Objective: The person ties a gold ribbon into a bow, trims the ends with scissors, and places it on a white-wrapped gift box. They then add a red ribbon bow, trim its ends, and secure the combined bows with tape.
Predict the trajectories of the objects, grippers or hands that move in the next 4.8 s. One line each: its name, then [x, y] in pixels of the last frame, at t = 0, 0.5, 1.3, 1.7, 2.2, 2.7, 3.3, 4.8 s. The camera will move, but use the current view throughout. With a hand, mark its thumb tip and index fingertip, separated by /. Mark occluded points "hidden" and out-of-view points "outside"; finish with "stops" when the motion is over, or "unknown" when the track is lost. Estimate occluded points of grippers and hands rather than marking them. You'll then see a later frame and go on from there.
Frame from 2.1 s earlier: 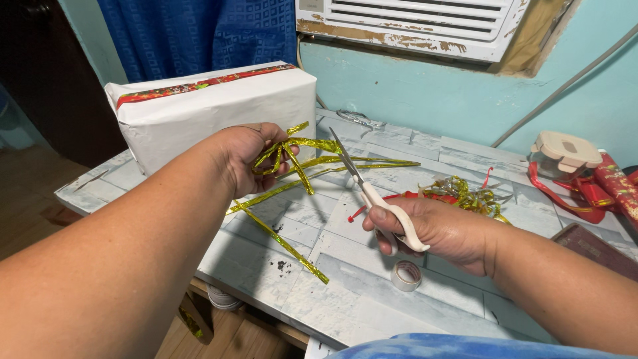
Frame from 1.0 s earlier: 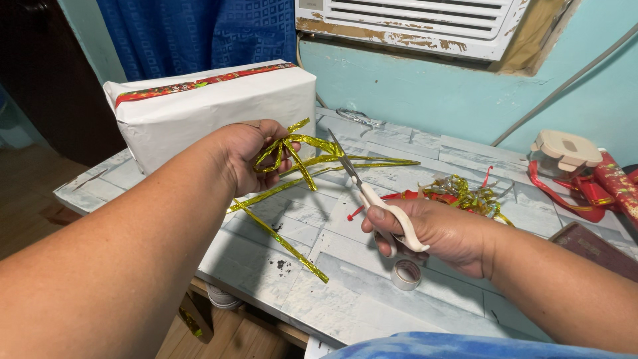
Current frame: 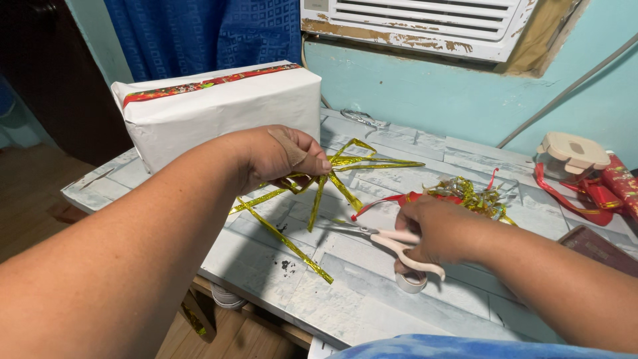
white-wrapped gift box: [219, 112] [219, 112] [219, 112] [219, 112] [219, 119] [216, 103] [305, 156] [254, 195]
gold ribbon bow: [329, 168] [346, 174] [299, 109] [289, 84] [299, 79] [326, 72] [385, 72] [272, 143]
white-handled scissors: [382, 236] [366, 248] stops
left hand: [332, 170]/[326, 174] [346, 189]/[340, 182] [281, 76]/[277, 80] [232, 35]/[231, 37] [215, 142]/[214, 67] [230, 111]/[208, 47] [267, 134]/[236, 120] [243, 162]/[235, 150]
right hand: [399, 271]/[405, 235] [369, 175]/[381, 146] [311, 106]/[308, 111] [299, 86]/[297, 92] [306, 84]/[305, 87] [335, 73]/[333, 79] [397, 73]/[392, 76] [279, 139]/[285, 144]

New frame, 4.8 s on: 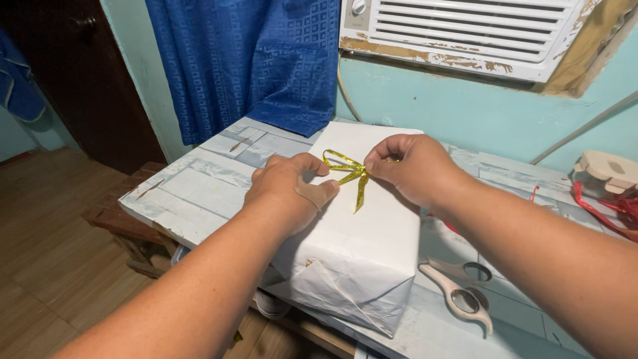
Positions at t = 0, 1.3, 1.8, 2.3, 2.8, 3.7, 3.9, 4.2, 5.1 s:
white-wrapped gift box: [349, 224] [354, 221] [358, 229] [370, 193] [343, 199] [332, 211] stops
gold ribbon bow: [361, 171] [400, 159] [413, 160] [439, 155] [421, 94] [356, 138] [354, 139] [352, 144] [350, 155]
left hand: [337, 191]/[323, 177] [303, 147]/[323, 194] [312, 171]/[346, 201] [373, 157]/[345, 132] [368, 203]/[344, 105] [331, 115]/[330, 107] [349, 147]/[336, 128] [346, 178]/[334, 169] [355, 173]/[343, 156]
right hand: [367, 167]/[369, 171] [411, 159]/[410, 156] [422, 161]/[422, 157] [445, 156]/[446, 150] [432, 103]/[428, 96] [366, 139]/[364, 136] [364, 141]/[363, 137] [360, 144]/[362, 145] [357, 155]/[366, 154]

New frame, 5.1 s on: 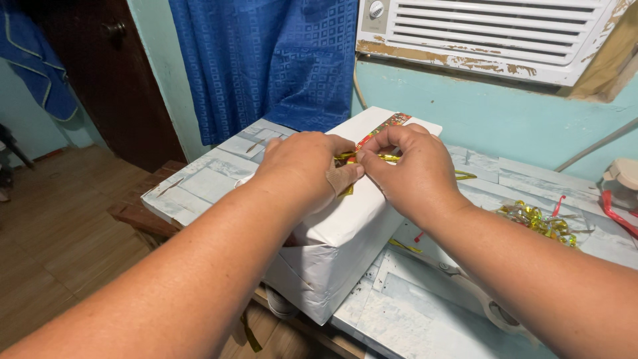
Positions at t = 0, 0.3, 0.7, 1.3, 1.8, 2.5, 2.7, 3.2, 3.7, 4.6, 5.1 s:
gold ribbon bow: [356, 157] [356, 157] [356, 153] [351, 154] [368, 142] [383, 133] [365, 133] [381, 142] [398, 153] stops
tangle of red and gold ribbons: [536, 221] [536, 221] [536, 221] [536, 221] [536, 221] [536, 221] [536, 221] [536, 221] [536, 221] [536, 221] [520, 230]
left hand: [361, 174]/[350, 157] [354, 181]/[321, 99] [359, 182]/[286, 71] [356, 174]/[291, 98] [359, 157]/[362, 145] [355, 128]/[373, 125] [363, 122]/[374, 108] [361, 142]/[366, 130] [463, 200]/[470, 174] [463, 259]/[464, 238] [460, 279]/[454, 266]
right hand: [364, 157]/[372, 156] [375, 170]/[374, 162] [380, 167]/[390, 145] [375, 168]/[378, 165] [396, 155]/[393, 147] [396, 149]/[390, 136] [383, 161]/[375, 147] [449, 161]/[443, 140] [544, 206]/[532, 197] [538, 211]/[533, 205] [505, 196]/[497, 195]

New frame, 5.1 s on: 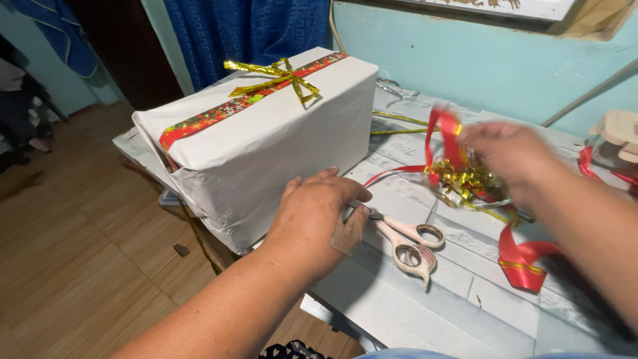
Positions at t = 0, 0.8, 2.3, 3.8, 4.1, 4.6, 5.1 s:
red ribbon bow with gold stripes: [523, 261] [485, 223] [424, 115] [279, 29] [277, 32] [277, 37] [228, 23]
left hand: [362, 212]/[365, 201] [434, 221]/[433, 172] [399, 128]/[401, 126] [272, 38]/[279, 29] [265, 18]/[281, 32] [279, 44]/outside [241, 14]/outside
right hand: [455, 140]/[452, 140] [502, 215]/[484, 212] [440, 99]/[426, 91] [310, 16]/outside [314, 23]/outside [308, 25]/outside [340, 4]/outside

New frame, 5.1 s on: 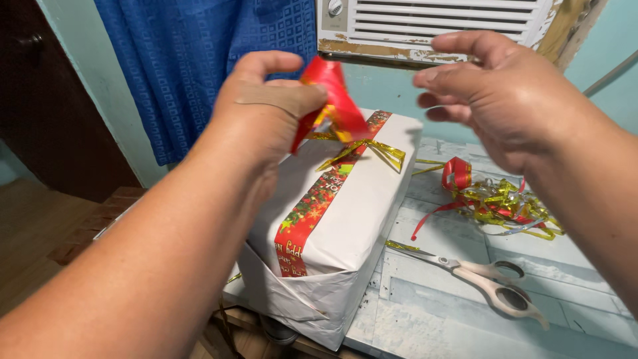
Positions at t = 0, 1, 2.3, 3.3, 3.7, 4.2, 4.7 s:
gold ribbon bow: [365, 144] [374, 39] [372, 89] [375, 117] [366, 118] [380, 104] [363, 124]
red ribbon bow with gold stripes: [327, 102] [331, 124] [363, 106] [365, 125] [360, 129] [373, 119] [361, 140]
left hand: [325, 91]/[299, 59] [329, 120]/[301, 87] [357, 87]/[325, 71] [368, 117]/[335, 83] [364, 114]/[352, 107] [376, 100]/[340, 68] [357, 120]/[328, 98]
right hand: [427, 77]/[435, 47] [408, 42]/[392, 42] [377, 123]/[370, 140] [383, 146]/[397, 132] [387, 157]/[397, 162] [395, 142]/[390, 155] [404, 174]/[404, 188]

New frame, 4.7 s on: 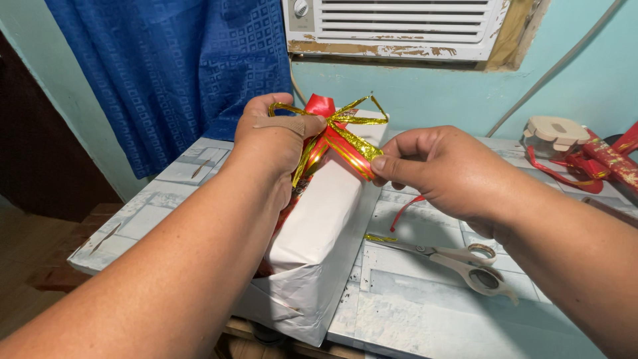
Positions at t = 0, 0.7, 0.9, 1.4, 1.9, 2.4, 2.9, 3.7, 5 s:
gold ribbon bow: [330, 120] [365, 108] [410, 110] [426, 144] [410, 135] [354, 101] [356, 116] [355, 121] [363, 123]
white-handled scissors: [444, 259] [444, 259] [444, 259] [444, 259] [460, 267] [490, 193] [483, 192] [484, 191] [480, 195]
red ribbon bow with gold stripes: [329, 135] [361, 120] [406, 118] [426, 156] [410, 150] [360, 118] [363, 127] [363, 132] [371, 133]
left hand: [323, 116]/[294, 96] [358, 105]/[326, 75] [403, 109]/[368, 75] [426, 143]/[386, 118] [404, 134]/[366, 125] [348, 103]/[351, 110] [349, 114]/[350, 121] [348, 117]/[352, 128] [354, 118]/[357, 125]
right hand: [372, 165]/[375, 178] [393, 161]/[393, 178] [422, 154]/[421, 170] [464, 223]/[456, 221] [497, 292]/[477, 263] [513, 233]/[471, 209] [506, 235]/[462, 206] [499, 231]/[475, 215] [501, 232]/[478, 224]

